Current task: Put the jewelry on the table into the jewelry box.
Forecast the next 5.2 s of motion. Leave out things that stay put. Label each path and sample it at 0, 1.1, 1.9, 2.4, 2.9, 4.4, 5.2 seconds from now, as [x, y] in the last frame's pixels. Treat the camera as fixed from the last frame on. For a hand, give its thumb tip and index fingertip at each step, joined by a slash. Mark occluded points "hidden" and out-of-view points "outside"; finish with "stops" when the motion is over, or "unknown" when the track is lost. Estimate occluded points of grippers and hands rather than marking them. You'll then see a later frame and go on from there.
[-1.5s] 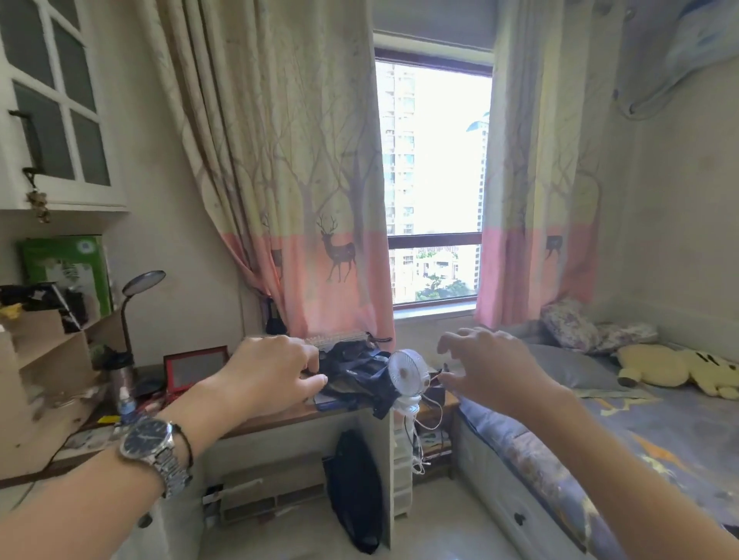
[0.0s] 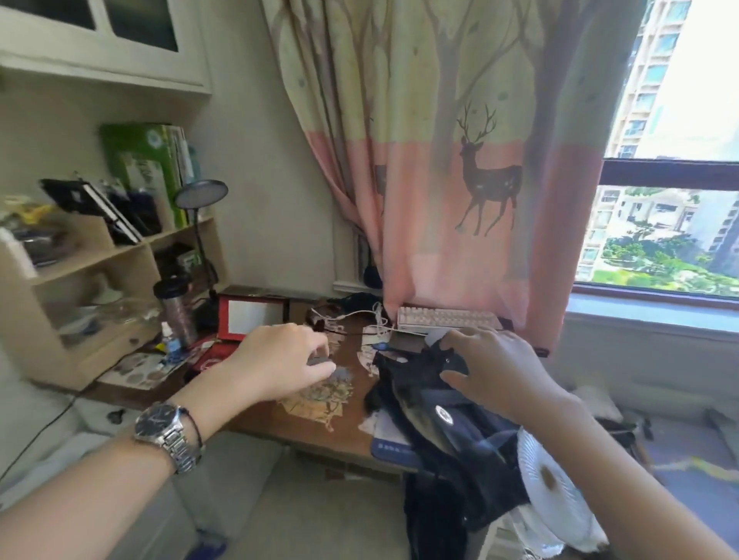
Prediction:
dark beaded necklace: hidden [319, 389] [319, 389] [319, 389] [319, 389] [312, 375] [303, 359]
left hand: [340, 362]/[331, 353] [304, 310]/[298, 312] [293, 342]/[298, 342] [286, 369]/[293, 364] [312, 368]/[314, 364] [322, 360]/[321, 359] [296, 339]/[295, 338]
right hand: [437, 364]/[438, 338] [346, 311]/[347, 300] [320, 342]/[328, 338] [312, 382]/[320, 369] [329, 380]/[335, 367] [313, 378]/[327, 352] [313, 365]/[316, 366]

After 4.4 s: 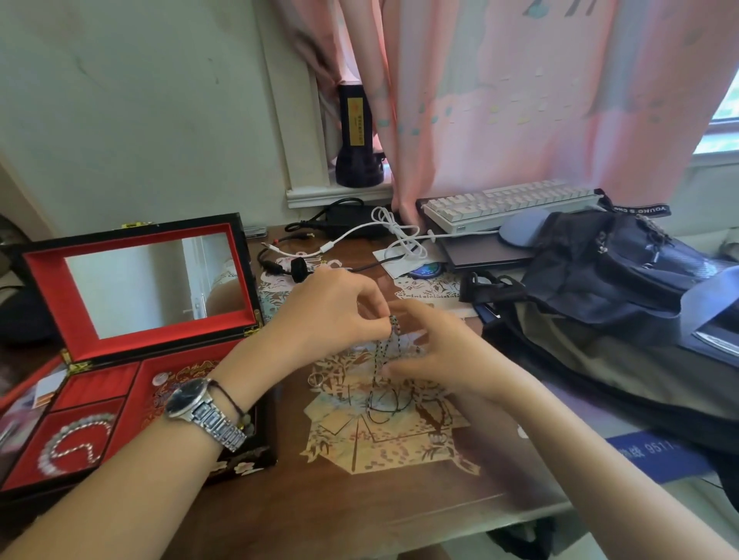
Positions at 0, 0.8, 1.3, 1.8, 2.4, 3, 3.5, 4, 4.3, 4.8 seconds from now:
dark beaded necklace: [389, 367] [372, 333] [289, 316] [115, 343] [179, 404] [188, 409] [170, 416] stops
left hand: [390, 324]/[389, 322] [326, 293]/[319, 292] [221, 304]/[215, 306] [78, 338]/[71, 340] [150, 402]/[143, 402] [162, 410]/[175, 388] [223, 347]/[234, 329] [317, 369]/[321, 362] [315, 376]/[312, 375] [322, 390]/[317, 380]
right hand: [377, 371]/[377, 306] [380, 343]/[389, 343] [297, 290]/[306, 288] [143, 320]/[152, 308] [206, 388]/[208, 381] [206, 407]/[217, 396] [309, 336]/[301, 320] [395, 371]/[386, 352] [397, 374]/[388, 357] [375, 386]/[371, 369]

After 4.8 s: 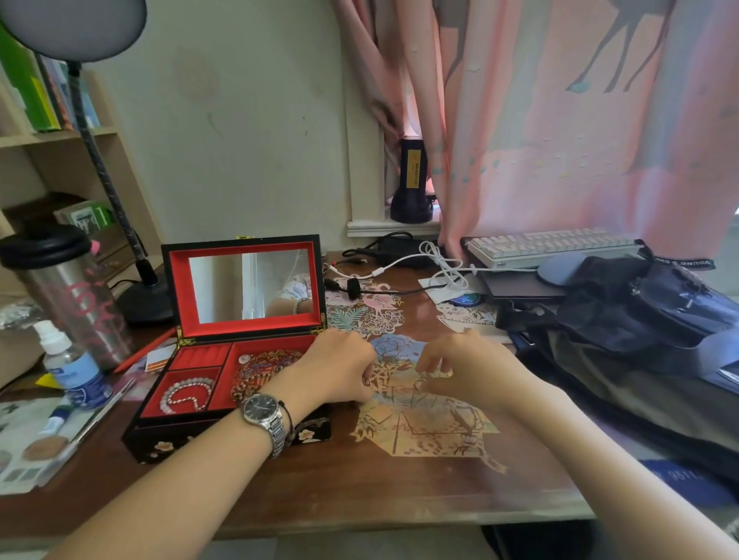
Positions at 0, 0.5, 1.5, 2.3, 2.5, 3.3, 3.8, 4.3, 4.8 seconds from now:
silver ring: hidden [347, 353] [185, 349] [214, 353] stops
left hand: [371, 385]/[366, 377] [352, 360]/[354, 352] [189, 356]/[187, 345] [214, 356]/[219, 344] [218, 351]/[224, 342] [217, 354]/[223, 347] [216, 354]/[223, 349] [212, 355]/[219, 344] [211, 358]/[219, 345]
right hand: [418, 384]/[415, 370] [386, 373]/[384, 362] [237, 354]/[221, 351] [255, 355]/[207, 348] [255, 354]/[206, 348] [254, 355]/[206, 348] [253, 357]/[205, 348] [254, 363]/[205, 348] [259, 366]/[209, 349]

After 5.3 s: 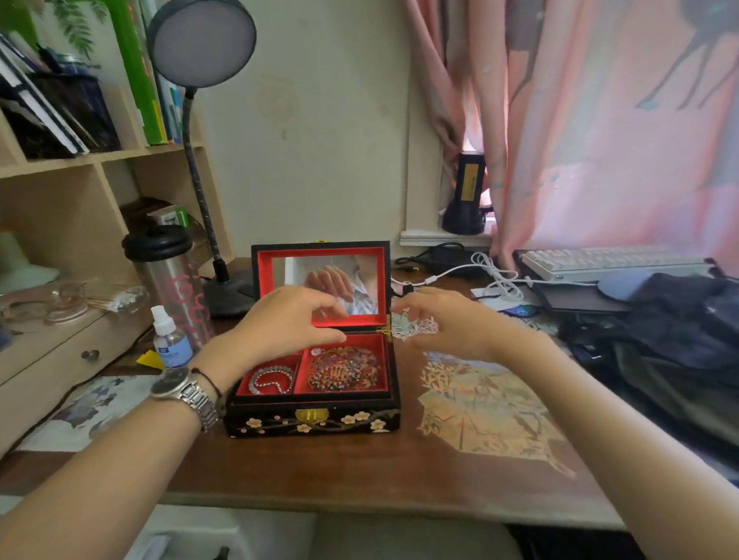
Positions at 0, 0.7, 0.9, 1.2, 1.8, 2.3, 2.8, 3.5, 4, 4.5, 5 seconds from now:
small stud earring: hidden hidden hidden hidden [520, 363] [505, 334] [385, 306] [279, 328] [281, 340] stops
left hand: [349, 337]/[351, 314] [513, 375]/[513, 362] [519, 377]/[519, 363] [523, 374]/[528, 363] [517, 359]/[521, 364] [507, 332]/[500, 334] [387, 305]/[389, 307] [279, 328]/[281, 326] [282, 343]/[285, 331] [295, 329]/[299, 321] [460, 337]/[458, 329]
right hand: [401, 339]/[388, 308] [560, 375]/[537, 348] [556, 380]/[538, 354] [551, 380]/[535, 357] [549, 380]/[534, 357] [526, 375]/[513, 354] [408, 364]/[404, 348] [336, 362]/[329, 342] [336, 362]/[328, 343] [349, 358]/[341, 340] [501, 358]/[499, 342]

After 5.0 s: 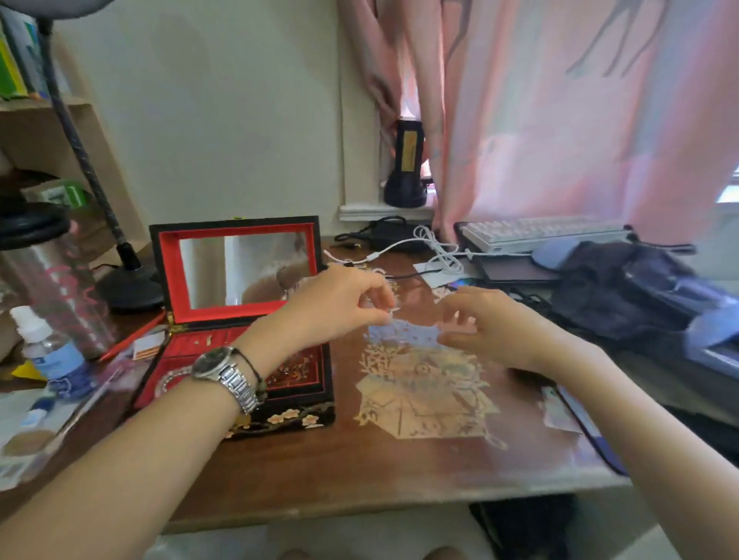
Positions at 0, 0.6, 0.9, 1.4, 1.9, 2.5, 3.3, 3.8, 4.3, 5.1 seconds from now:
small stud earring: hidden hidden [470, 353] [455, 339] [375, 307] [221, 313] [195, 324] [199, 334] [199, 340] [194, 340]
left hand: [395, 319]/[393, 310] [473, 356]/[470, 350] [474, 349]/[468, 349] [454, 339]/[456, 340] [375, 309]/[379, 306] [222, 314]/[224, 311] [196, 324]/[198, 322] [198, 332]/[205, 326] [199, 336]/[208, 334] [193, 334]/[205, 333]
right hand: [438, 337]/[436, 321] [528, 358]/[515, 335] [530, 359]/[515, 332] [512, 354]/[495, 332] [401, 350]/[391, 327] [269, 358]/[260, 332] [223, 361]/[208, 336] stops

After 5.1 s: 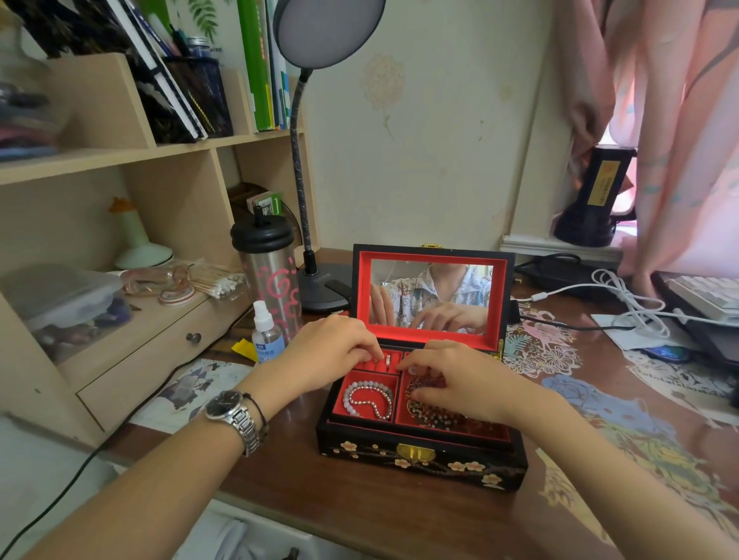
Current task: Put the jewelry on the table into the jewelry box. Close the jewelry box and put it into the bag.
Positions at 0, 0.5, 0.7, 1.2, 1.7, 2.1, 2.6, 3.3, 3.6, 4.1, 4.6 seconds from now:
black lacquer jewelry box with red lining: [426, 365] [426, 365] [426, 365] [426, 365] [426, 365] [426, 365] [424, 374] [421, 417] [426, 409] [419, 407] [419, 404]
left hand: [376, 352]/[384, 352] [383, 357]/[387, 349] [396, 360]/[400, 352] [410, 355]/[410, 342] [421, 283]/[425, 221] [435, 290]/[438, 241] [442, 264]/[429, 264] [434, 400]/[424, 390] [424, 441]/[417, 436] [423, 462]/[418, 445] [418, 477]/[424, 417]
right hand: [407, 388]/[391, 359] [430, 385]/[418, 355] [470, 383]/[457, 349] [503, 379]/[489, 342] [488, 295]/[482, 232] [488, 297]/[480, 244] [492, 288]/[475, 255] [494, 412]/[467, 357] [489, 453]/[460, 392] [485, 450]/[456, 393] [482, 451]/[456, 393]

